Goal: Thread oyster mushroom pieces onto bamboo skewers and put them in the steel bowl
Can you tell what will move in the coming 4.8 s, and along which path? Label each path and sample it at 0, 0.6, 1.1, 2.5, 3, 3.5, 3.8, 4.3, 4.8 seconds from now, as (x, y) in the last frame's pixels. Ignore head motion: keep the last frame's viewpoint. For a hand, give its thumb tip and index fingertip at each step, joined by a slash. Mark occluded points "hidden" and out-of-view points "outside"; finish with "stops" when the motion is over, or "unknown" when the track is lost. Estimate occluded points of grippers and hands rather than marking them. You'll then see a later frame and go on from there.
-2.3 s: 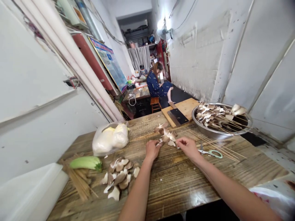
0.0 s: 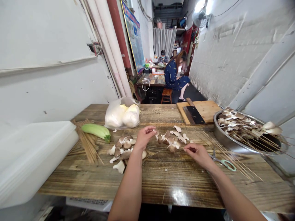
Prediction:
bamboo skewer loaded with mushrooms: (172, 143) (172, 143) (173, 140) (174, 139) (173, 138) (174, 138) (174, 138) (173, 140) (178, 135)
oyster mushroom piece: (154, 131) (160, 132) (163, 133) (162, 127) (162, 127) (163, 128) (166, 130) (165, 130) (170, 125)
left hand: (157, 132)/(156, 128) (160, 131)/(159, 129) (161, 134)/(163, 131) (160, 131)/(159, 130) (161, 130)/(159, 130) (162, 131)/(161, 131) (164, 132)/(164, 133) (164, 132)/(164, 132) (177, 144)/(178, 141)

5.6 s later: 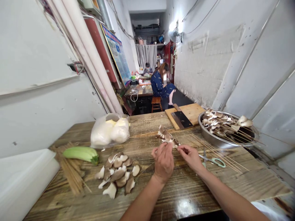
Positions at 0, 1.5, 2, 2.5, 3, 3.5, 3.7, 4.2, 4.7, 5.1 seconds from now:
bamboo skewer loaded with mushrooms: (168, 139) (237, 108) (227, 119) (231, 120) (231, 120) (231, 120) (231, 120) hidden hidden hidden
bamboo skewer: hidden hidden hidden hidden (229, 158) (232, 160) (230, 160) (169, 150) (168, 151) (173, 154)
oyster mushroom piece: hidden (167, 142) (167, 142) (167, 142) (168, 140) (163, 145) (158, 143) (149, 141) (146, 139) (146, 140)
left hand: (170, 153)/(173, 144) (165, 149)/(165, 140) (162, 149)/(162, 141) (161, 149)/(163, 143) (166, 141)/(169, 140) (165, 145)/(165, 143) (159, 143)/(157, 141) (152, 141)/(150, 140) (148, 140)/(147, 139) (148, 140)/(147, 139)
right hand: (179, 149)/(177, 150) (256, 117)/(252, 119) (246, 123)/(245, 124) (216, 147)/(216, 150) (217, 155)/(217, 158) (216, 152)/(214, 154) (213, 150)/(212, 152) (173, 154)/(168, 148) (175, 158)/(169, 152) (175, 156)/(170, 152)

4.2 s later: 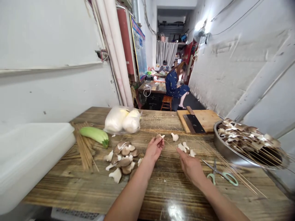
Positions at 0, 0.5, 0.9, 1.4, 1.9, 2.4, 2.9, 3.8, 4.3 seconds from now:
bamboo skewer: (177, 152) (176, 153) (182, 156) (202, 179) (184, 160) (180, 155) (178, 155) (180, 154) (180, 154)
oyster mushroom piece: (159, 137) (157, 134) (157, 135) (160, 137) (165, 140) (166, 144) (166, 143) (172, 141) (172, 141)
left hand: (162, 138)/(160, 136) (157, 136)/(157, 135) (157, 136)/(157, 135) (161, 138)/(160, 137) (166, 142)/(164, 140) (168, 146)/(167, 143) (166, 143)/(165, 140) (168, 142)/(169, 143) (169, 142)/(168, 143)
right hand: (182, 156)/(177, 149) (183, 161)/(177, 153) (184, 159)/(178, 153) (189, 154)/(184, 149) (180, 156)/(177, 157) (182, 157)/(176, 155) stops

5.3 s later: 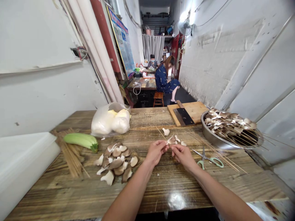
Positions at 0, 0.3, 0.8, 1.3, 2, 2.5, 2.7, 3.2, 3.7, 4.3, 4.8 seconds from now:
bamboo skewer: (169, 144) (184, 135) (180, 136) (170, 145) (169, 146) (169, 146) (169, 146) (169, 147) (169, 145) stops
oyster mushroom piece: (171, 141) (183, 131) (181, 133) (170, 142) (169, 143) (169, 143) (169, 143) (169, 144) (169, 142) (171, 140) (174, 139)
oyster mushroom piece: (166, 131) (166, 131) (163, 128) (149, 133) (150, 133) (149, 133) (149, 133) (151, 134) (161, 137) (165, 139) (168, 141)
left hand: (167, 142)/(167, 143) (162, 137)/(164, 132) (163, 132)/(164, 129) (152, 135)/(151, 132) (149, 134)/(149, 133) (149, 134)/(148, 133) (149, 134)/(148, 133) (153, 134)/(150, 134) (163, 138)/(160, 139) (166, 138)/(165, 138) (168, 141)/(166, 141)
right hand: (171, 146)/(169, 150) (183, 137)/(180, 138) (181, 138)/(178, 141) (173, 148)/(170, 151) (172, 149)/(169, 153) (172, 150)/(169, 153) (172, 150)/(169, 153) (172, 150)/(169, 153) (172, 148)/(168, 149) (173, 147)/(170, 146) (174, 147)/(169, 146)

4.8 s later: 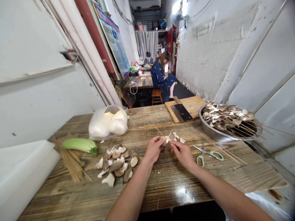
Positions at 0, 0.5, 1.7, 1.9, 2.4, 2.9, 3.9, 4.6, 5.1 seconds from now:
bamboo skewer: (169, 141) (185, 129) (175, 137) (172, 140) (172, 140) (169, 142) (168, 144) (168, 143) (169, 142)
oyster mushroom piece: (172, 136) (187, 124) (175, 132) (173, 135) (173, 135) (170, 138) (168, 140) (169, 139) (170, 138)
oyster mushroom piece: (166, 139) (179, 126) (169, 137) (166, 139) (167, 140) (165, 143) (162, 146) (163, 144) (164, 143)
oyster mushroom piece: (173, 138) (173, 138) (157, 135) (154, 131) (153, 134) (147, 132) (147, 132) (149, 129) (151, 127)
left hand: (166, 138)/(164, 138) (170, 139)/(170, 135) (157, 133)/(158, 135) (155, 132)/(157, 133) (154, 137)/(152, 135) (149, 134)/(147, 135) (146, 133)/(146, 132) (148, 132)/(146, 133) (150, 131)/(148, 130)
right hand: (172, 144)/(168, 143) (187, 131)/(183, 132) (178, 140)/(174, 140) (175, 142)/(172, 143) (175, 143)/(172, 143) (173, 145)/(170, 146) (171, 147)/(168, 149) (172, 146)/(168, 146) (173, 145)/(169, 145)

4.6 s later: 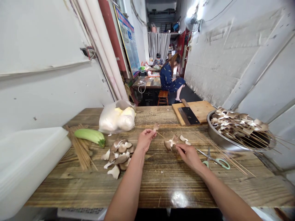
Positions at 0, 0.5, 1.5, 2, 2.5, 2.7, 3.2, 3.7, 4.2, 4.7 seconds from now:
bamboo skewer: (174, 144) (175, 144) (177, 141) (197, 127) (193, 128) (192, 129) (178, 140) (175, 143) stops
oyster mushroom piece: (175, 140) (176, 139) (179, 136) (202, 123) (197, 125) (196, 125) hidden hidden hidden hidden
oyster mushroom piece: (168, 145) (169, 144) (173, 142) (193, 126) (188, 128) (187, 128) (172, 140) (169, 144) stops
oyster mushroom piece: (156, 128) (158, 126) (174, 136) (196, 121) (192, 124) (191, 124) (176, 134) (173, 137) stops
oyster mushroom piece: (183, 138) (183, 138) (183, 138) (183, 138) (183, 137) (183, 136) (158, 131) stops
left hand: (155, 131)/(153, 132) (157, 130)/(155, 129) (169, 137)/(171, 137) (171, 139)/(174, 137) unknown
right hand: (178, 147)/(173, 148) (178, 147)/(174, 146) (180, 145)/(176, 144) (200, 133)/(196, 130) (197, 134)/(192, 132) (196, 134)/(191, 133) (182, 144)/(177, 144) (179, 147)/(175, 148) stops

